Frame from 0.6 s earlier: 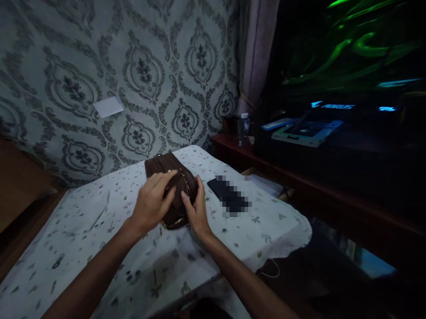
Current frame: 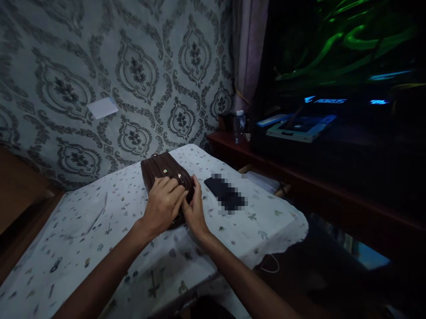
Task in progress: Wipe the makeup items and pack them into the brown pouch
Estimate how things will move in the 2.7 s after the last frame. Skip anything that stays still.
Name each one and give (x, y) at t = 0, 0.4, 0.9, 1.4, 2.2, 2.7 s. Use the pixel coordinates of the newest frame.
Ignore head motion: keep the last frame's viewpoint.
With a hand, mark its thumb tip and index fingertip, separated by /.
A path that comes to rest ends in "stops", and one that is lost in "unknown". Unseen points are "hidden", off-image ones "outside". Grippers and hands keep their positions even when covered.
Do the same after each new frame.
left hand: (187, 189)/(184, 194) (151, 181)/(154, 178) (156, 188)/(161, 190) (156, 190)/(160, 193) (178, 186)/(183, 175) (179, 176)/(180, 179)
right hand: (180, 193)/(192, 176) (177, 192)/(191, 175) (178, 191)/(191, 174) (169, 195)/(189, 174) (180, 192)/(192, 175) (181, 190)/(189, 176)

